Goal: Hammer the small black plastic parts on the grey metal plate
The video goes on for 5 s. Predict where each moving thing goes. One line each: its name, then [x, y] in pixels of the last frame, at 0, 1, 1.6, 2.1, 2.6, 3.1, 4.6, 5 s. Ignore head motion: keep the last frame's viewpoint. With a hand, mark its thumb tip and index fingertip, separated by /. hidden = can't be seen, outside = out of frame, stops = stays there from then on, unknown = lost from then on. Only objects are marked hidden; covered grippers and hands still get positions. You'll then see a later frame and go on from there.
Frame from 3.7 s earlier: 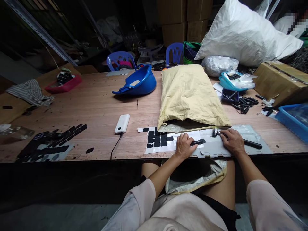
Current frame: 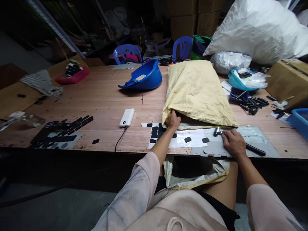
small hammer with black handle: [239, 142] [237, 143] [237, 145] [227, 157] [221, 157] [246, 145] [244, 143] [243, 143]
right hand: [222, 135]/[221, 132] [222, 134]/[221, 132] [222, 135]/[220, 133] [213, 144]/[209, 138] [207, 144]/[203, 139] [228, 136]/[225, 133] stops

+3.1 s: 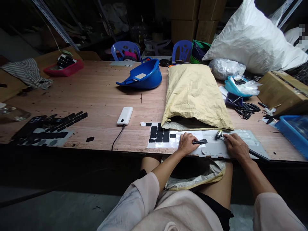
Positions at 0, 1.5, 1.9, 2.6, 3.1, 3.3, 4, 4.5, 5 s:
small hammer with black handle: [241, 147] [239, 145] [238, 145] [239, 145] [223, 158] [221, 158] [232, 148] [234, 141] [234, 142]
long black plastic part: hidden hidden [178, 121] [198, 142] [198, 142] [197, 141] [199, 142] [198, 142] hidden
left hand: [198, 144]/[198, 143] [186, 130]/[186, 129] [180, 122]/[178, 122] [197, 144]/[196, 142] [198, 144]/[197, 141] [198, 144]/[197, 142] [198, 144]/[197, 142] [198, 145]/[197, 143] [185, 175]/[186, 170]
right hand: [224, 138]/[222, 135] [225, 137]/[224, 134] [225, 137]/[223, 134] [226, 137]/[224, 135] [210, 145]/[207, 140] [209, 146]/[206, 140] [218, 138]/[216, 133] [221, 136]/[219, 133] [222, 136]/[220, 133]

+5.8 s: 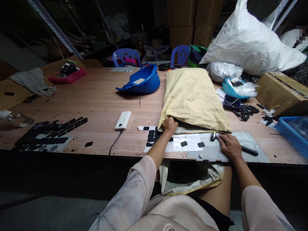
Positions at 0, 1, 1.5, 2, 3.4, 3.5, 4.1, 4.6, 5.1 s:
small hammer with black handle: [234, 145] [234, 145] [229, 151] [221, 158] [234, 146] stops
long black plastic part: hidden [197, 146] [197, 145] [196, 145] [195, 154] [196, 168] hidden hidden hidden
left hand: [174, 123]/[172, 123] [195, 148]/[194, 146] [197, 148]/[196, 145] [197, 147]/[196, 145] [194, 158]/[194, 154] [193, 170]/[193, 166] [189, 168]/[190, 167] [177, 125]/[174, 125] [183, 137]/[181, 137]
right hand: [220, 139]/[218, 136] [220, 139]/[218, 136] [216, 141]/[213, 134] [209, 149]/[205, 141] [220, 139]/[218, 137] stops

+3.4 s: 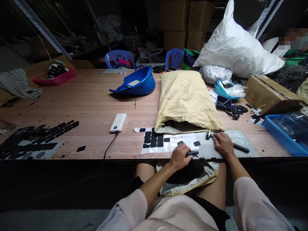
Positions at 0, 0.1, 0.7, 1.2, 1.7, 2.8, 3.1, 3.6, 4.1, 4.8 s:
small hammer with black handle: [227, 143] [227, 143] [227, 143] [227, 144] [227, 143] [218, 153] [216, 158] [210, 158] [229, 149] [210, 160]
long black plastic part: [192, 153] [192, 166] hidden hidden hidden hidden hidden hidden hidden hidden
long black plastic part: hidden hidden hidden hidden [179, 134] [192, 144] [193, 144] [190, 144] [193, 145] [191, 144]
left hand: [191, 156]/[190, 153] [190, 168]/[190, 164] [186, 167]/[187, 166] [173, 125]/[171, 125] [179, 137]/[177, 137] [192, 146]/[192, 144] stops
right hand: [214, 137]/[213, 135] [214, 137]/[212, 135] [214, 137]/[213, 135] [214, 137]/[212, 135] [214, 137]/[212, 135] [207, 142]/[204, 139] [203, 147]/[199, 141] [198, 148]/[194, 143] [216, 137]/[214, 135] [198, 148]/[195, 144]

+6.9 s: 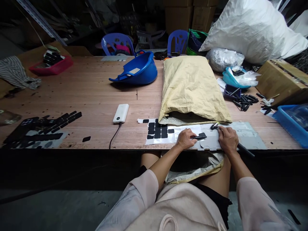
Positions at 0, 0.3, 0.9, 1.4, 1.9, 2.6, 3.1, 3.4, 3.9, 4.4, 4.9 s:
small hammer with black handle: [231, 141] [232, 141] [232, 140] [232, 140] [231, 141] [231, 140] [223, 151] [221, 152] stops
long black plastic part: [198, 137] [201, 144] hidden hidden hidden hidden hidden hidden hidden hidden hidden
left hand: [196, 140]/[197, 137] [198, 147]/[199, 146] [187, 167]/[188, 164] [171, 113]/[170, 112] [174, 118]/[173, 119] [196, 139]/[195, 136] stops
right hand: [219, 130]/[218, 127] [219, 130]/[219, 127] [219, 130]/[219, 127] [219, 130]/[219, 127] [219, 130]/[218, 127] [220, 130]/[219, 128] [211, 139]/[208, 134] [209, 140]/[206, 135] [208, 140]/[205, 135] [210, 139]/[207, 133] [207, 139]/[204, 133]

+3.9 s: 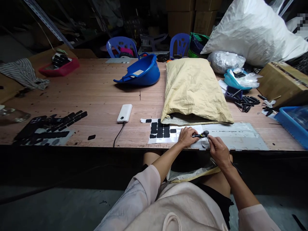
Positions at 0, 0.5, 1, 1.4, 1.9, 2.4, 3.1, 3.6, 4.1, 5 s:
small hammer with black handle: [221, 152] [222, 151] [221, 150] [223, 147] [230, 138] [230, 139] [231, 138] [230, 139] [230, 138] [221, 151]
long black plastic part: [198, 135] [198, 136] [198, 135] [198, 136] [198, 136] [199, 142] hidden hidden hidden hidden
left hand: [198, 138]/[198, 135] [198, 138]/[198, 136] [199, 138]/[198, 136] [198, 138]/[198, 136] [198, 138]/[198, 136] [199, 144]/[199, 142] [188, 143]/[189, 145] [175, 119]/[173, 122] [195, 139]/[196, 137] [199, 138]/[199, 135]
right hand: [210, 140]/[206, 135] [211, 138]/[208, 133] [209, 139]/[206, 133] [211, 135]/[209, 130] [217, 130]/[216, 127] [217, 130]/[216, 127] [217, 130]/[216, 127] [217, 130]/[216, 127] [217, 130]/[216, 127] [210, 139]/[206, 135]

